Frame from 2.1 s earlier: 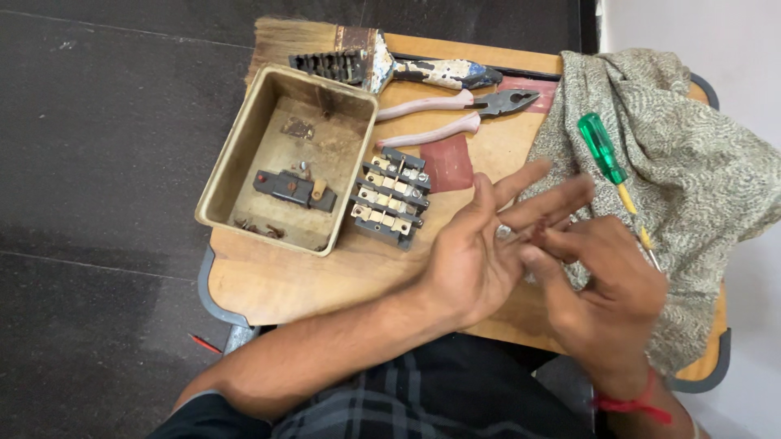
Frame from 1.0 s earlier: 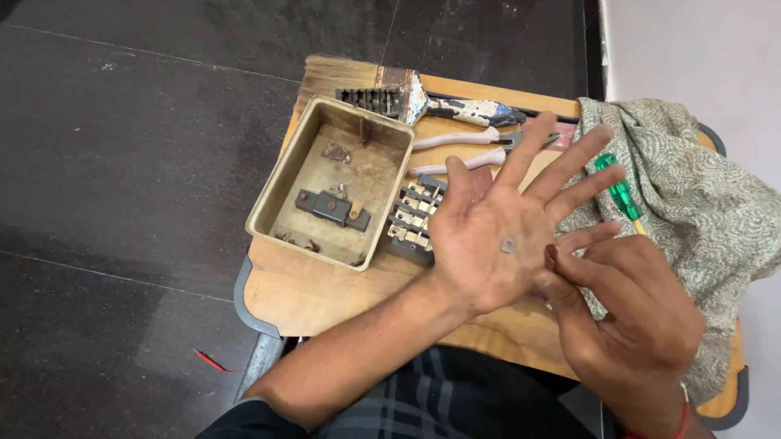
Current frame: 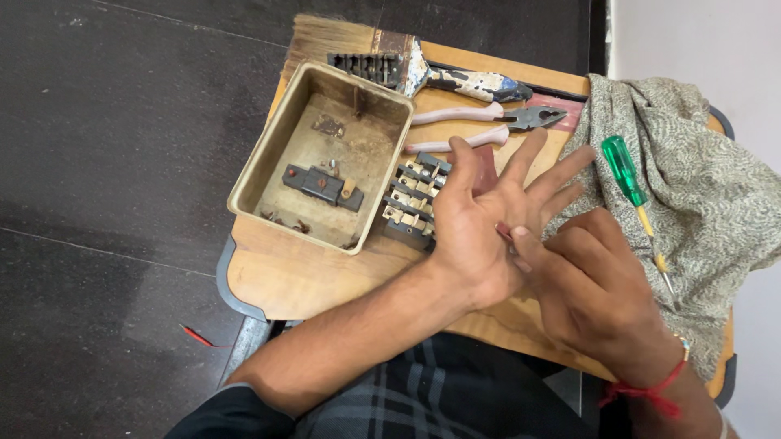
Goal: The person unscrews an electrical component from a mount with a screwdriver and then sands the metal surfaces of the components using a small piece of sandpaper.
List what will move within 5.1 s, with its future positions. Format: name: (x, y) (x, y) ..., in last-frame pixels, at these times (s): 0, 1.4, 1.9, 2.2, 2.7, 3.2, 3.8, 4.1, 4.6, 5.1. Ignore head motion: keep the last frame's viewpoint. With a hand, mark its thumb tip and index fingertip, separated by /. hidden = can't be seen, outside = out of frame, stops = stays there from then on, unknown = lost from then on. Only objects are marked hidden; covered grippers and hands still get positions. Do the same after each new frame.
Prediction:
small square metal washer: (512, 251) hidden hidden hidden (600, 234) (608, 241) (600, 235) (598, 238) hidden hidden
small folded piece of red sandpaper: (504, 230) (612, 233) (607, 248) (610, 247) (631, 230) (611, 235) (628, 232) (609, 231) (594, 226) (578, 228)
left hand: (438, 139)/(542, 131) (583, 249)/(597, 230) (588, 265)/(599, 250) (595, 262)/(602, 258) (596, 251)/(609, 231) (599, 258)/(608, 231) (588, 241)/(610, 226) (587, 245)/(600, 233) (581, 242)/(594, 227) (562, 226)/(577, 217)
right hand: (540, 262)/(518, 231) (608, 248)/(621, 232) (598, 272)/(621, 233) (613, 262)/(624, 234) (636, 244)/(648, 226) (615, 252)/(625, 240) (623, 261)/(649, 227) (615, 255)/(623, 245) (602, 251)/(611, 236) (594, 253)/(592, 239)

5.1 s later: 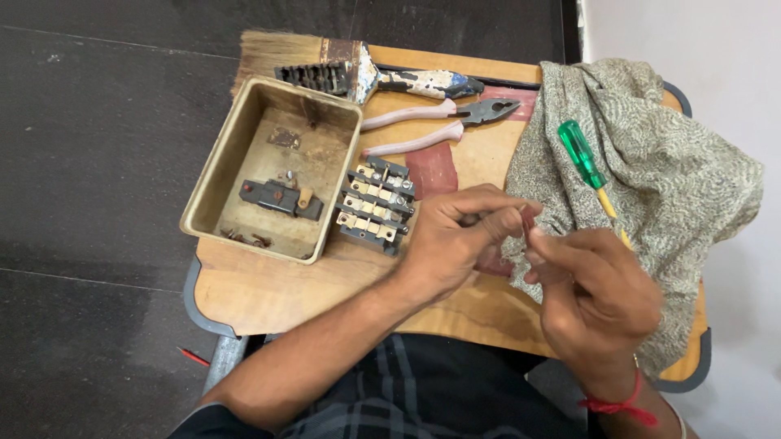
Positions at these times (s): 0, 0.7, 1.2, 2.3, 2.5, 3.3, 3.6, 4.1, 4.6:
small folded piece of red sandpaper: (527, 221) (531, 217) (534, 215) (536, 217) (531, 220) (533, 217) (541, 207) (557, 219) (536, 223)
left hand: (515, 220)/(531, 210) (526, 234)/(541, 224) (522, 232)/(539, 223) (523, 224)/(542, 222) (518, 226)/(535, 218) (515, 224)/(532, 221) (528, 231)/(540, 230) (520, 228)/(546, 218) (520, 228)/(537, 230)
right hand: (546, 244)/(539, 231) (551, 248)/(547, 230) (547, 246)/(546, 232) (540, 252)/(538, 233) (543, 254)/(537, 232) (541, 249)/(538, 228) (551, 250)/(542, 227) (572, 250)/(582, 220) (540, 263)/(549, 240)

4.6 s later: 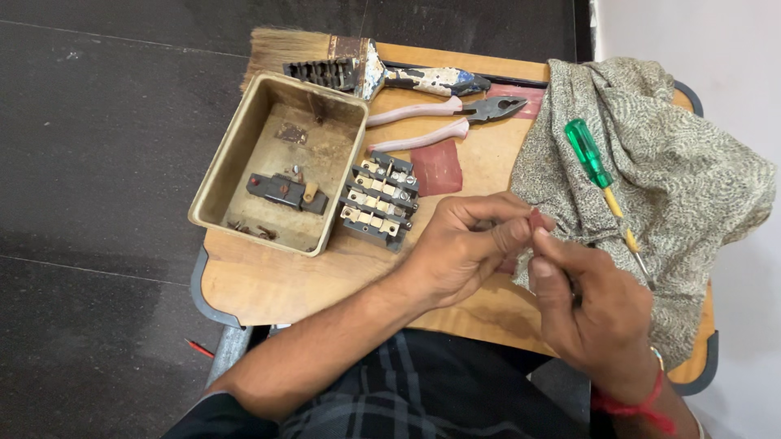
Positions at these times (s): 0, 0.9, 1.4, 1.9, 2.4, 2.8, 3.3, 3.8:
small folded piece of red sandpaper: (536, 221) (536, 217) (534, 199) (532, 194) (534, 192) (528, 212) stops
left hand: (519, 226)/(537, 228) (518, 223)/(533, 225) (521, 218)/(534, 222) (521, 218)/(534, 226) (531, 224)/(537, 241) (513, 224)/(525, 226) (509, 220)/(528, 221) (504, 220)/(519, 223)
right hand: (539, 261)/(548, 239) (544, 250)/(547, 231) (542, 241)/(539, 218) (534, 240)/(537, 216) (539, 238)/(540, 214) (538, 251)/(535, 223) (533, 252)/(533, 228) (532, 251)/(532, 228)

